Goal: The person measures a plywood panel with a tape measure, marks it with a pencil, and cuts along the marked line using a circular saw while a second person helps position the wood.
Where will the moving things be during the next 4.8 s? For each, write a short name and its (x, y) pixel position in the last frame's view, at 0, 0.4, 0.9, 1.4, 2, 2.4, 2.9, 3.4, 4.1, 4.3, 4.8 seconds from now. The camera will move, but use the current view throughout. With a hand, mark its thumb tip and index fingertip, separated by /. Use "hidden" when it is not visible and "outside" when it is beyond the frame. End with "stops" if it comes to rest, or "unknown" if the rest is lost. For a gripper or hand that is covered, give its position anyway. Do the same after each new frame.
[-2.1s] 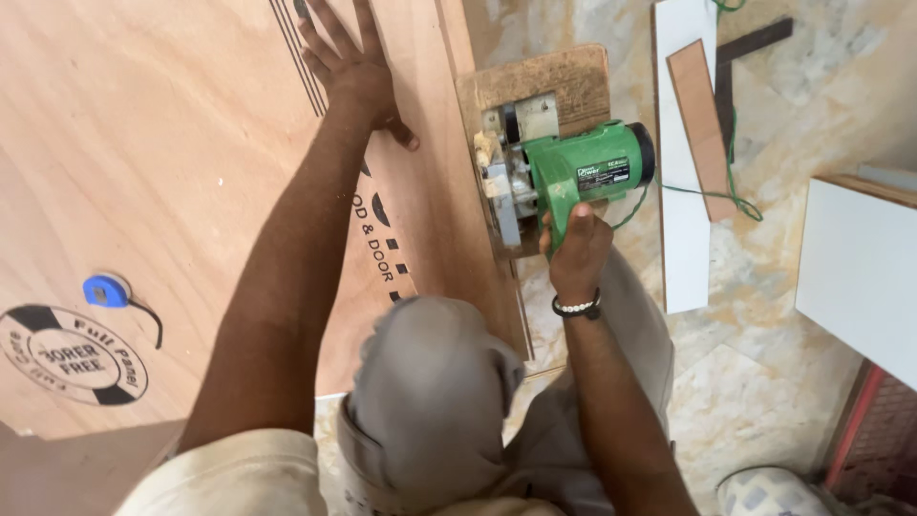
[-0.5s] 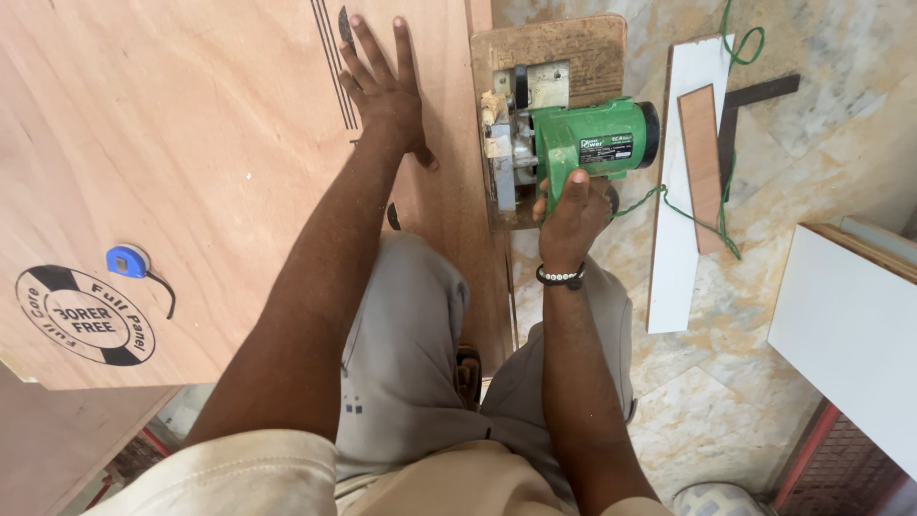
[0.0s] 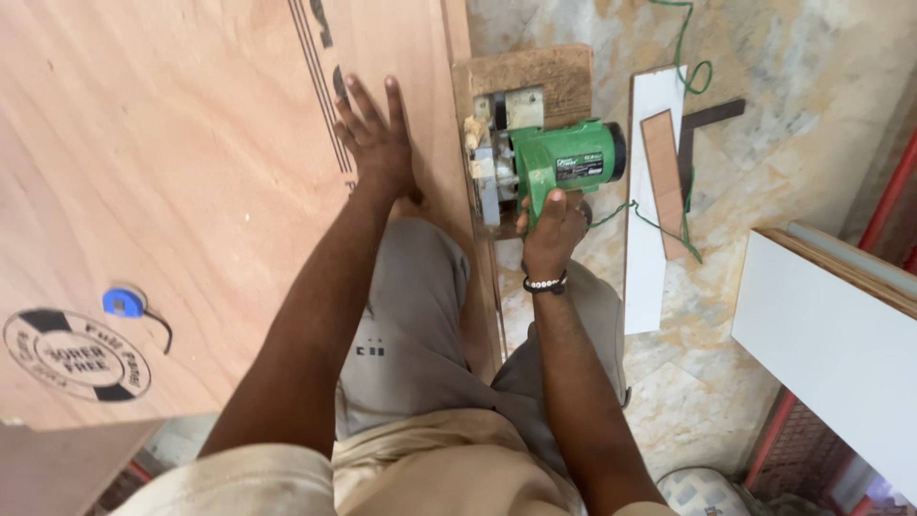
green circular saw with wooden base: (537, 158) (531, 133) (532, 91) (531, 48) outside outside outside outside outside outside outside
left hand: (423, 201)/(384, 80) (421, 198)/(381, 82) (393, 158)/(383, 82) (456, 141)/(390, 34) (533, 38)/(551, 27) (487, 35)/outside outside outside stops
right hand: (564, 192)/(530, 199) (561, 168)/(531, 176) (561, 122)/(530, 134) (562, 80)/(530, 99) (559, 30)/(517, 65) (561, 0)/(517, 41) outside/(513, 9) outside outside outside outside

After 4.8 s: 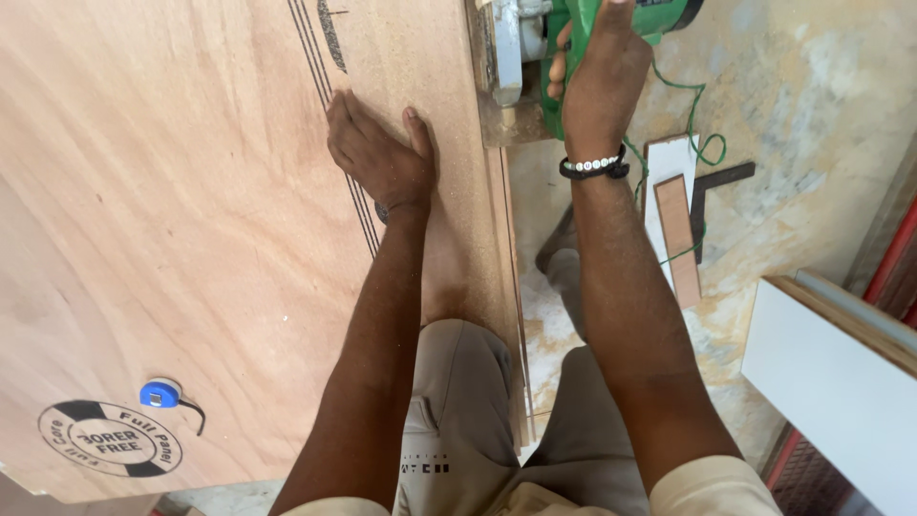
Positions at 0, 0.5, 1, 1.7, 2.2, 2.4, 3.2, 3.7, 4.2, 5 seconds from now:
green circular saw with wooden base: (577, 14) outside outside outside outside outside outside outside outside outside
left hand: (406, 109)/(343, 90) (403, 100)/(339, 81) (408, 97)/(339, 75) (404, 101)/(337, 80) (413, 106)/(339, 79) (398, 69)/(334, 41) outside outside outside outside
right hand: (631, 4)/(564, 45) outside/(556, 39) outside/(564, 31) outside outside outside outside outside outside outside

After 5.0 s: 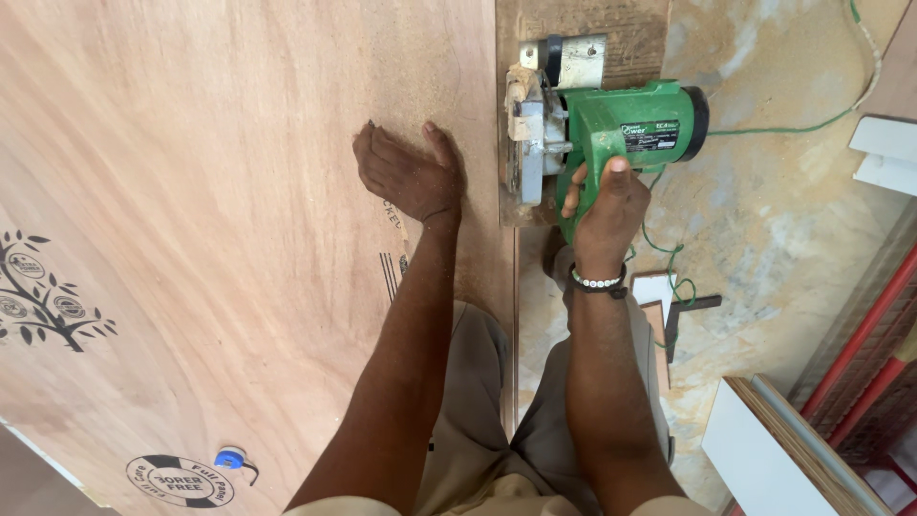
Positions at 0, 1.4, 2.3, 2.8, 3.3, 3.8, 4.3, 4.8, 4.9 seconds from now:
green circular saw with wooden base: (596, 126) (603, 11) outside outside outside outside outside outside outside
left hand: (425, 126)/(377, 126) (427, 119)/(375, 120) outside outside outside outside outside outside outside
right hand: (632, 164)/(579, 177) (650, 36)/(589, 83) outside outside outside outside outside outside outside

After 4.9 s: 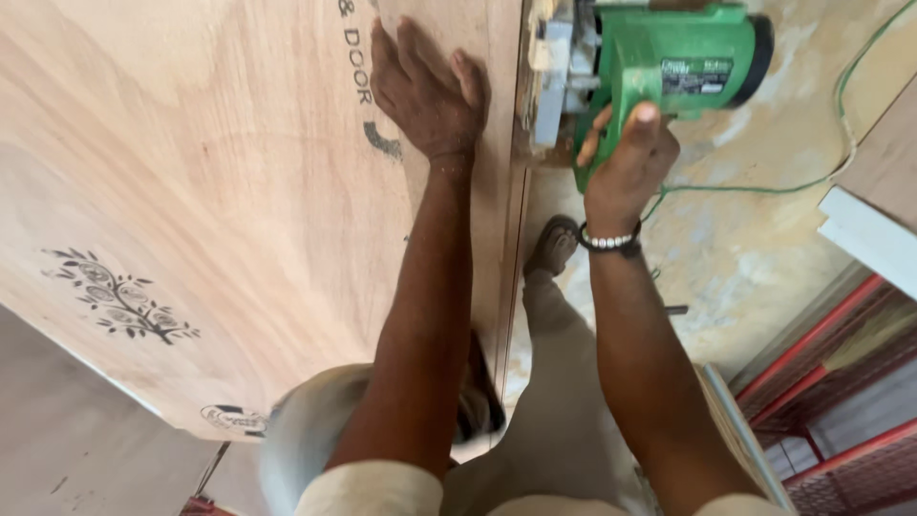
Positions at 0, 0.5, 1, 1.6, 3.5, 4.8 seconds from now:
green circular saw with wooden base: (633, 60) (620, 75) (635, 40) outside outside outside
right hand: (656, 116)/(602, 127) (638, 115)/(585, 137) (652, 88)/(594, 113) (679, 37)/(608, 69) outside outside

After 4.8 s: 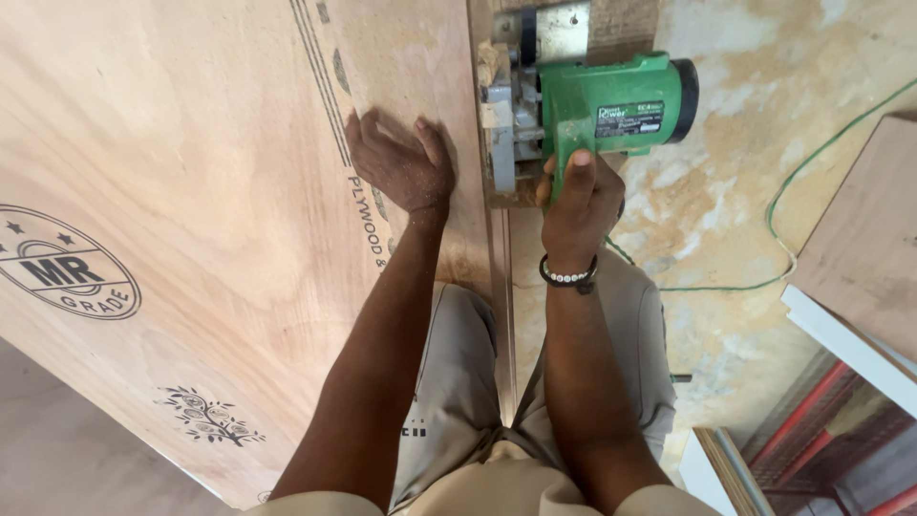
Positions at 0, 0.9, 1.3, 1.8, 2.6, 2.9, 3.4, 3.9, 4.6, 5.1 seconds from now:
green circular saw with wooden base: (572, 106) outside outside outside outside outside outside outside outside outside
right hand: (593, 153)/(549, 170) (596, 37)/(546, 84) outside/(545, 34) outside outside outside outside outside outside unknown

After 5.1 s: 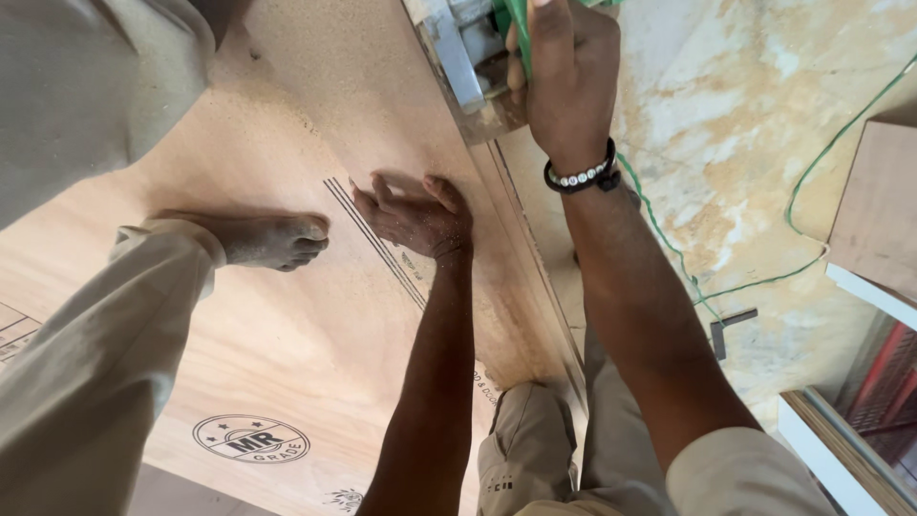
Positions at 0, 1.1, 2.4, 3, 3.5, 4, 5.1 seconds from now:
green circular saw with wooden base: (502, 32) (466, 36) outside outside outside outside outside
left hand: (422, 174)/(370, 175) (421, 179)/(369, 181) outside outside outside outside (288, 4)/outside
right hand: outside/(516, 55) outside/(494, 13) outside outside outside outside outside

